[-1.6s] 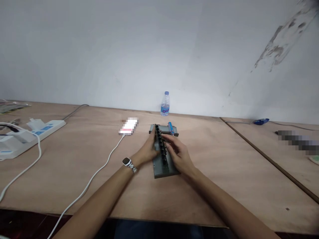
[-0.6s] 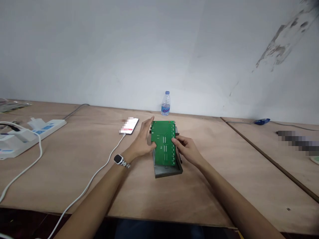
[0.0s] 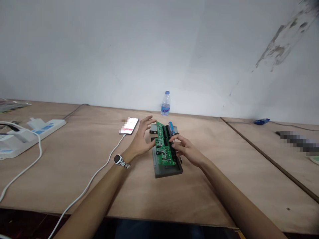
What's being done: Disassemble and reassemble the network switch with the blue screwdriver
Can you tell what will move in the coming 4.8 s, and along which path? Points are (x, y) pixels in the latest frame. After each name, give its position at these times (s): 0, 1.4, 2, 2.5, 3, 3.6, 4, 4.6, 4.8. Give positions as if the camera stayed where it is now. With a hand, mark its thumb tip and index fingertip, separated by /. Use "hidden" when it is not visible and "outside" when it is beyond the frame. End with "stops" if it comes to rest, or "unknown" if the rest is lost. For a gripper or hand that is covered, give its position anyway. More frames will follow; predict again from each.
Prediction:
green circuit board: (165, 143) (166, 143) (158, 145) (162, 143) (165, 144) (159, 146) (164, 136) (165, 149) (163, 146)
left hand: (159, 139)/(158, 120) (160, 130)/(167, 134) (157, 128)/(168, 135) (154, 127)/(164, 131) (160, 129)/(166, 134) (153, 127)/(165, 134) (158, 130)/(165, 135) (163, 152)/(165, 130) (166, 151)/(164, 126)
right hand: (172, 144)/(172, 142) (172, 142)/(171, 136) (169, 143)/(169, 143) (169, 141)/(167, 143) (170, 141)/(168, 140) (166, 143)/(166, 146) (171, 139)/(175, 139) (172, 142)/(165, 136) (168, 144)/(164, 134)

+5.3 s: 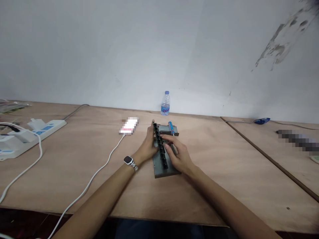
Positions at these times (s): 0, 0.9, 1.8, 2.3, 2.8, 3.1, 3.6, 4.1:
green circuit board: (160, 146) (165, 142) (168, 144) (168, 143) (158, 144) (156, 146) (165, 144) (158, 146)
left hand: (164, 144)/(155, 120) (157, 139)/(150, 114) (155, 128)/(160, 126) (159, 130)/(164, 134) (157, 129)/(165, 133) (154, 127)/(165, 136) (154, 128)/(160, 130) (155, 128)/(167, 136)
right hand: (167, 146)/(161, 137) (174, 142)/(170, 137) (169, 147)/(172, 141) (173, 142)/(177, 138) (163, 150)/(165, 146) (164, 147)/(166, 147) (171, 139)/(172, 140) (168, 142)/(165, 140)

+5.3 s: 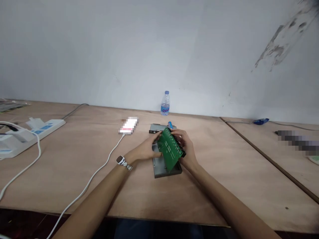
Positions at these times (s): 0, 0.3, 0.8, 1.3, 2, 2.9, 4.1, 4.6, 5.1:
green circuit board: (170, 149) (165, 145) (159, 146) (164, 144) (161, 143) (164, 145) (155, 145) (166, 144) (158, 146)
left hand: (163, 155)/(164, 131) (164, 149)/(158, 123) (166, 149)/(156, 122) (156, 144)/(158, 120) (158, 139)/(153, 115) (153, 125)/(158, 129) (152, 126)/(164, 134) (153, 127)/(160, 129) (155, 127)/(165, 135)
right hand: (171, 143)/(172, 135) (167, 144)/(164, 134) (165, 147)/(160, 140) (171, 140)/(173, 144) (170, 146)/(170, 141) (172, 142)/(178, 140) (167, 144)/(167, 145) (173, 138)/(175, 142) (166, 143)/(165, 141)

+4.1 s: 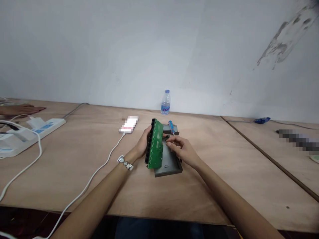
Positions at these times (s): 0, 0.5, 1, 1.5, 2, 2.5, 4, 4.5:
green circuit board: (156, 144) (166, 143) (158, 145) (161, 142) (168, 149) (158, 148) (167, 151) (168, 149)
left hand: (152, 125)/(164, 133) (153, 126)/(160, 128) (155, 126)/(165, 134) (159, 130)/(167, 132) (165, 153)/(165, 129) unknown
right hand: (168, 143)/(167, 144) (173, 137)/(175, 141) (167, 143)/(165, 140) (166, 142)/(168, 143) (170, 142)/(167, 135) (164, 147)/(158, 134) (167, 144)/(172, 142) (167, 143)/(170, 139)

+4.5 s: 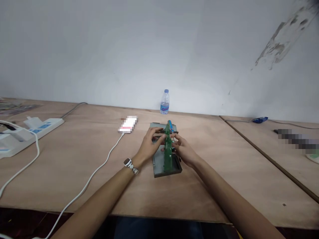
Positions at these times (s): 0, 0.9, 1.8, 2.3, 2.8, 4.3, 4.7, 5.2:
green circuit board: (167, 148) (158, 144) (160, 142) (157, 146) (159, 145) (160, 151) (163, 156) (163, 157)
left hand: (165, 135)/(164, 129) (157, 127)/(167, 134) (152, 127)/(160, 131) (155, 127)/(165, 136) (158, 129)/(168, 135) (158, 142)/(151, 148) (158, 150)/(150, 154) (157, 137)/(158, 138)
right hand: (167, 142)/(169, 138) (167, 143)/(164, 137) (168, 139)/(168, 141) (168, 141)/(164, 138) (164, 143)/(166, 144) (167, 148)/(165, 136) (168, 151)/(165, 145) (162, 152)/(164, 154)

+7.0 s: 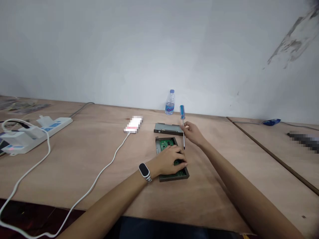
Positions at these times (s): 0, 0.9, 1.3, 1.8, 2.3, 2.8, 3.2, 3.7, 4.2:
blue screwdriver: (183, 122) (187, 125) (192, 129) (194, 130) (197, 132) (195, 132) (194, 132) (193, 128) (173, 113)
left hand: (188, 165)/(187, 165) (187, 166)/(186, 166) (162, 136)/(163, 135) (162, 134)/(163, 136) (164, 144)/(164, 144) (162, 145)/(164, 145) (162, 145)/(163, 145) (162, 144)/(164, 145) (165, 137)/(165, 138)
right hand: (179, 125)/(183, 129) (175, 127)/(174, 130) (180, 128)/(176, 133) (183, 128)/(180, 132) (185, 131)/(182, 135) (184, 131)/(182, 136) (183, 131)/(181, 137) (179, 129)/(178, 136) (163, 122)/(167, 130)

